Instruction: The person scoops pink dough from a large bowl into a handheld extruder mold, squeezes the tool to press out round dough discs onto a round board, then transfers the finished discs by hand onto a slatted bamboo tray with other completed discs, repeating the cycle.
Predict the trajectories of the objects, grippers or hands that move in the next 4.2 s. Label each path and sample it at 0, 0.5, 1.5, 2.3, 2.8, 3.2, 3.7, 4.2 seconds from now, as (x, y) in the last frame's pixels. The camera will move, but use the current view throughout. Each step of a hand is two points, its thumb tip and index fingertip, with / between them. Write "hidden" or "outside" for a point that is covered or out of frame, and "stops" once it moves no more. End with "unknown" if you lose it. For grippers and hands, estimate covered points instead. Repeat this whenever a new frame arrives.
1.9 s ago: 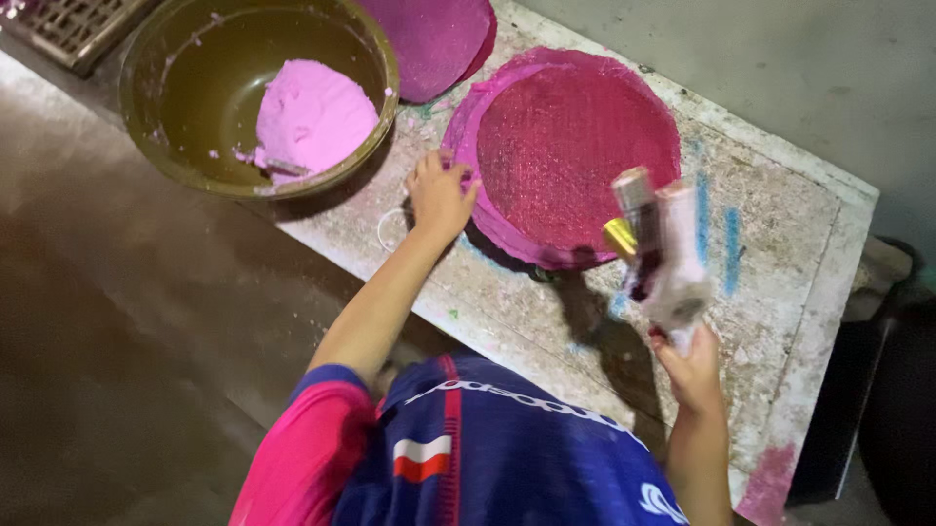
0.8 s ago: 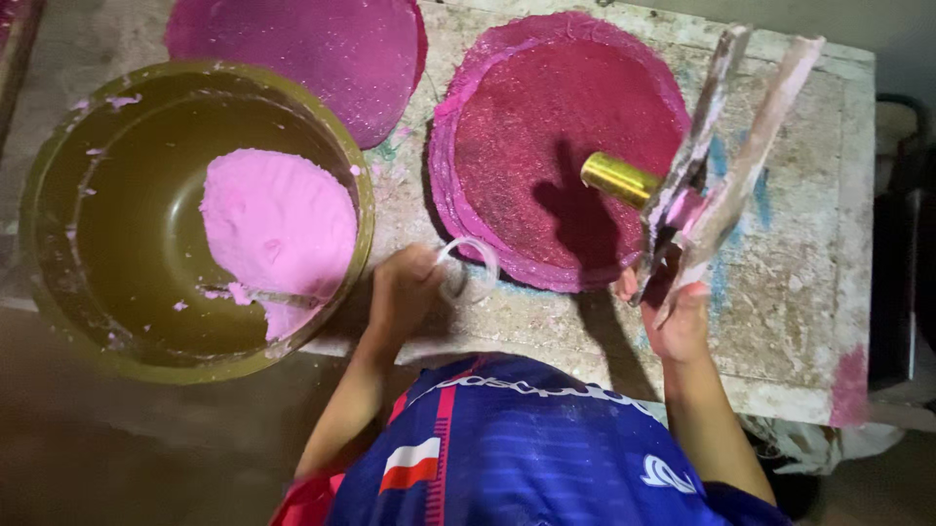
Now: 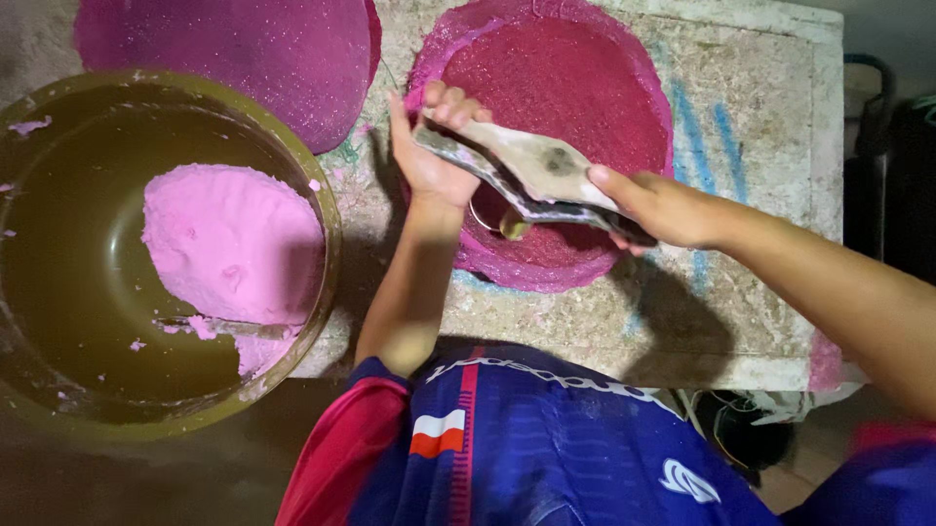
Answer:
wooden dough press with brass barrel: (534, 178) (513, 179) (510, 165) (566, 127) (652, 165) (686, 181) (691, 189) (697, 192)
left hand: (386, 90)/(428, 109) (372, 117)/(408, 135) (364, 88)/(407, 106) (467, 174)/(459, 148) (473, 225)/(491, 188) (463, 217)/(463, 183) (459, 221)/(468, 188) (502, 237)/(452, 159)
right hand: (598, 172)/(622, 243) (562, 176)/(598, 222) (561, 164)/(577, 185) (623, 159)/(611, 196) (687, 225)/(628, 238) (709, 247)/(646, 257) (708, 251)/(649, 256) (712, 258)/(653, 258)

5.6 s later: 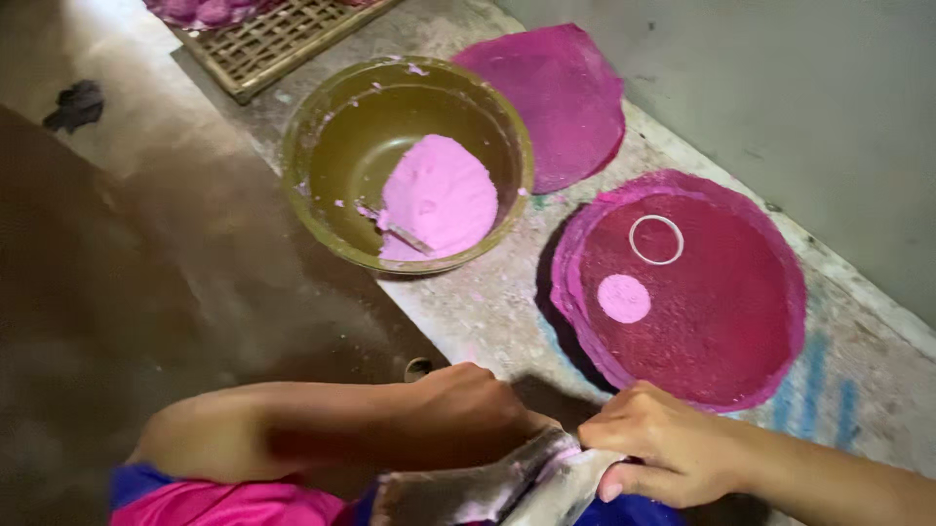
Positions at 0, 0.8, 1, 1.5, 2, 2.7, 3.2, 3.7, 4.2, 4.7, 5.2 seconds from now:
wooden dough press with brass barrel: (519, 482) (375, 177) (339, 159) (348, 171) (350, 168) (351, 172) (416, 167) (480, 212) (550, 166) (568, 171) (470, 181)
dough-covered metal spatula: (398, 231) (398, 231) (397, 231) (427, 253) (460, 277) (444, 268) (500, 210) (480, 216) (545, 230) (549, 244) (484, 205)
left hand: (517, 445)/(535, 445) (372, 222)/(379, 211) (354, 185)/(350, 171) (371, 192)/(357, 162) (373, 194)/(354, 159) (374, 190)/(355, 154) (429, 199)/(427, 142) (484, 227)/(501, 200) (553, 174)/(564, 118) (580, 200)/(603, 132) (457, 202)/(493, 156)
right hand: (602, 500)/(620, 463) (470, 182)/(457, 134) (439, 259)/(444, 247) (461, 234)/(456, 232) (469, 286)/(468, 290) (473, 284)/(478, 279) (537, 250)/(523, 236) (494, 246)/(488, 208) (542, 280)/(561, 253) (538, 282)/(559, 257) (472, 244)/(485, 235)

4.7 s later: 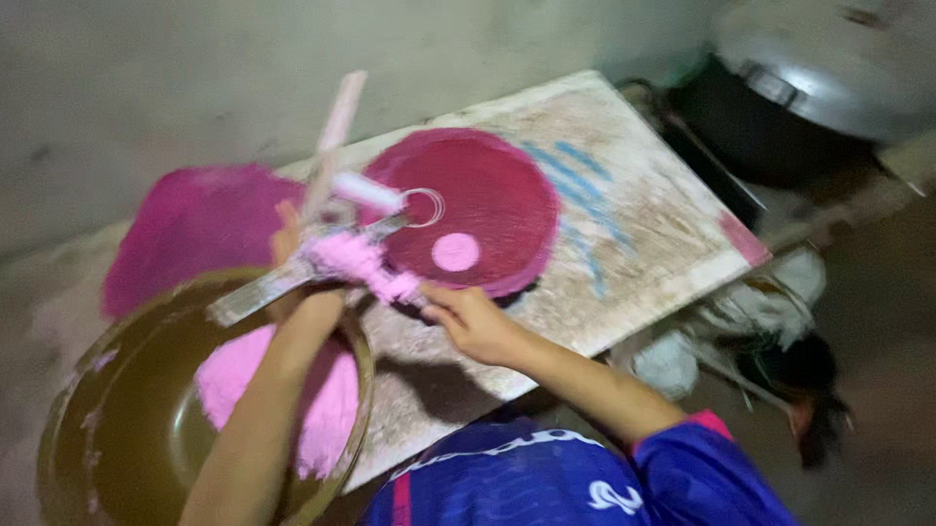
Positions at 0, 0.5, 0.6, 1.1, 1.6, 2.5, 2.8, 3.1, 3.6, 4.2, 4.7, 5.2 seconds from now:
wooden dough press with brass barrel: (329, 241) (286, 337) (264, 357) (249, 368) (218, 342) (215, 286) (158, 295) (300, 357) (312, 444) (423, 329) (640, 281) (628, 220)
dough-covered metal spatula: (395, 285) (322, 332) (312, 338) (251, 372) (249, 348) (283, 346) (300, 354) (299, 371) (298, 403) (296, 444) stops
stack of round red and magenta mesh mats: (456, 213) (456, 213) (456, 213) (456, 213) (456, 213) (456, 213) (456, 213) (456, 213) (456, 213) (456, 213) (461, 222) (466, 232)
left hand: (362, 243)/(309, 196) (302, 359)/(272, 304) (293, 358)/(282, 322) (271, 383)/(260, 336) (261, 353)/(246, 311) (245, 319)/(220, 290) (200, 328)/(208, 316) (297, 414)/(319, 399) (338, 432)/(360, 412) (396, 366)/(413, 361) (369, 207)/(379, 217) (414, 287)/(402, 277)
right hand: (426, 309)/(411, 282) (366, 357)/(361, 340) (320, 387)/(319, 363) (368, 365)/(346, 350) (344, 374)/(316, 336) (334, 369)/(322, 343) (362, 393)/(341, 366) (329, 341)/(329, 258) (338, 479)/(301, 469) (499, 420)/(460, 369) (644, 356)/(632, 324) (642, 282)/(614, 259)

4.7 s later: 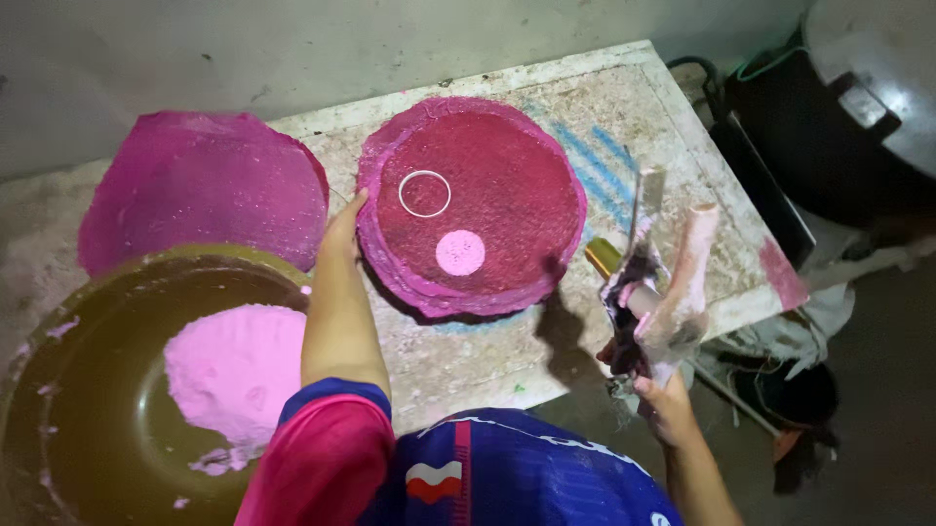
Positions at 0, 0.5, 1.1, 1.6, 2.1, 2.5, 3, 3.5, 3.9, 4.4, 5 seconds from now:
wooden dough press with brass barrel: (654, 300) (655, 236) (623, 228) (635, 241) (528, 278) (491, 234) (488, 237) (463, 243) (469, 227) (487, 213) (640, 196)
white plastic ring: (424, 193) (424, 193) (424, 193) (469, 264) (473, 257) (473, 257) (473, 257) (473, 257) (473, 257) (473, 257) (424, 237)
left hand: (372, 176)/(384, 185) (410, 270)/(400, 255) (445, 298)/(368, 290) (479, 303)/(433, 242) (375, 214)/(447, 174) (363, 203)/(386, 204) (382, 212)/(395, 214) (347, 208)/(366, 213) (361, 196)/(380, 199) (409, 212)/(409, 200) (436, 269)/(370, 216)
right hand: (643, 382)/(636, 341) (656, 310)/(631, 274) (634, 298)/(605, 255) (646, 316)/(614, 275) (596, 285)/(578, 333) (547, 226)/(574, 278) (535, 233)/(566, 269) (510, 244)/(543, 277) (520, 229)/(544, 253) (560, 234)/(536, 251) (698, 233)/(626, 227)

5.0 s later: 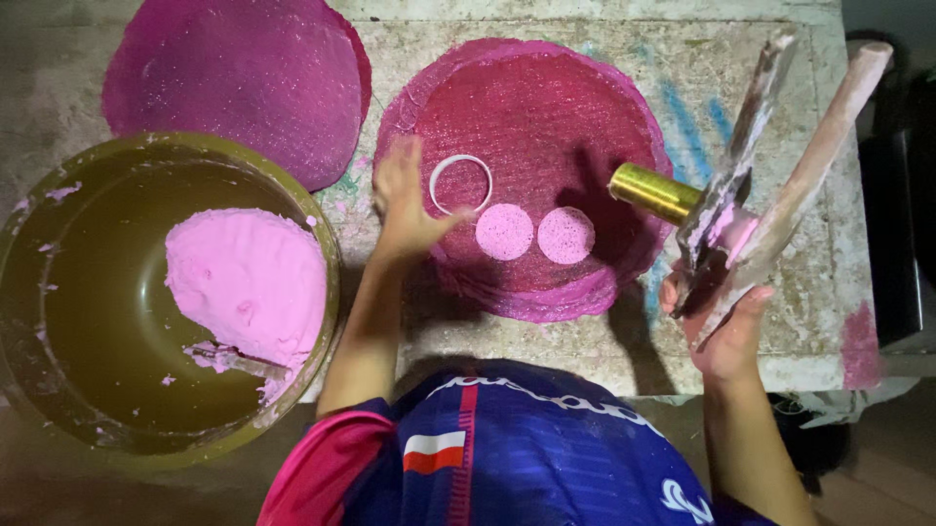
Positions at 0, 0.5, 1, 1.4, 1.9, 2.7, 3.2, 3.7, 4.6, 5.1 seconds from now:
wooden dough press with brass barrel: (727, 219) (704, 208) (524, 226) (467, 175) (476, 161) (482, 166) (493, 155) (576, 130) (657, 171) (678, 170)
white plastic ring: (461, 186) (470, 201) (475, 213) (475, 213) (475, 213) (475, 213) (475, 213) (475, 213) (475, 213) (468, 173)
left hand: (467, 218)/(411, 140) (466, 241)/(467, 221) (369, 134)/(451, 112) (315, 129)/(361, 142) (340, 115)/(382, 129) (348, 119)/(388, 129) (414, 151)/(460, 170) (456, 234)/(471, 194) (464, 235)/(477, 195) (478, 213)/(439, 121)
right hand: (779, 293)/(693, 246) (757, 281)/(682, 239) (590, 222)/(582, 272) (516, 178)/(537, 201) (525, 172)/(543, 178) (527, 168)/(550, 190) (548, 165)/(563, 191) (627, 178)/(593, 209) (689, 227)/(632, 238) (696, 238)/(639, 239)

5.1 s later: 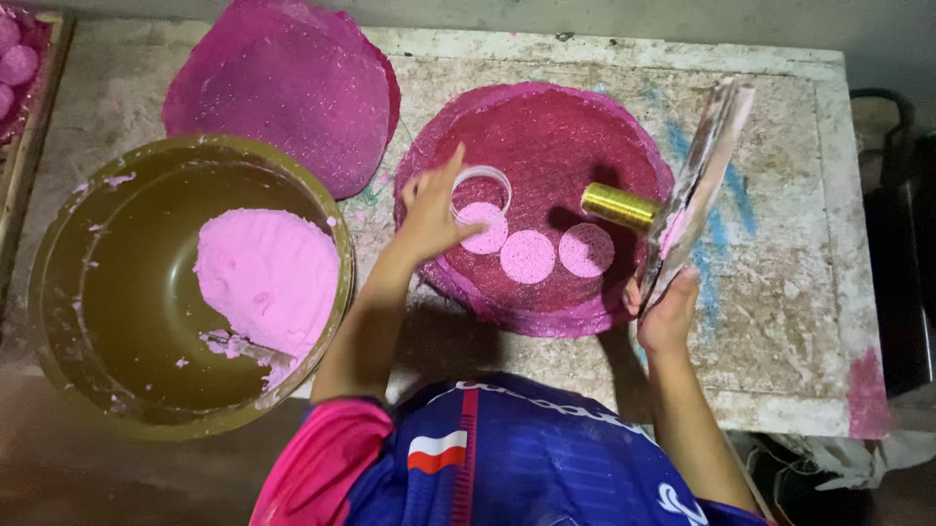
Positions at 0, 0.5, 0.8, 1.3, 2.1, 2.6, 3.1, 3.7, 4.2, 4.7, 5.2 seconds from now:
wooden dough press with brass barrel: (682, 205) (460, 382) (417, 472) (218, 359) (158, 330) (150, 329) (215, 299) (245, 293) (215, 268) (155, 255) (242, 261)
white plastic ring: (480, 193) (492, 170) stops
dough-covered metal spatula: (252, 349) (252, 349) (252, 349) (309, 329) (390, 300) (396, 340) (281, 330) (213, 323) (224, 306) (269, 278) (245, 284)
left hand: (488, 233)/(458, 145) (506, 381)/(529, 356) (391, 441)/(428, 425) (154, 376)/(175, 355) (197, 324)/(142, 294) (192, 323)/(127, 295) (237, 312)/(190, 277) (253, 306)/(259, 291) (231, 295)/(234, 282) (187, 252)/(158, 229) (218, 267)/(211, 237)
right hand: (696, 270)/(642, 269) (538, 439)/(584, 380) (457, 495)/(487, 429) (377, 288)/(348, 294) (427, 282)/(419, 281) (423, 347)/(439, 341) (310, 348)/(327, 316) (275, 338)/(269, 321) (281, 323)/(274, 304) (303, 296)/(294, 273) (276, 289)/(281, 279)

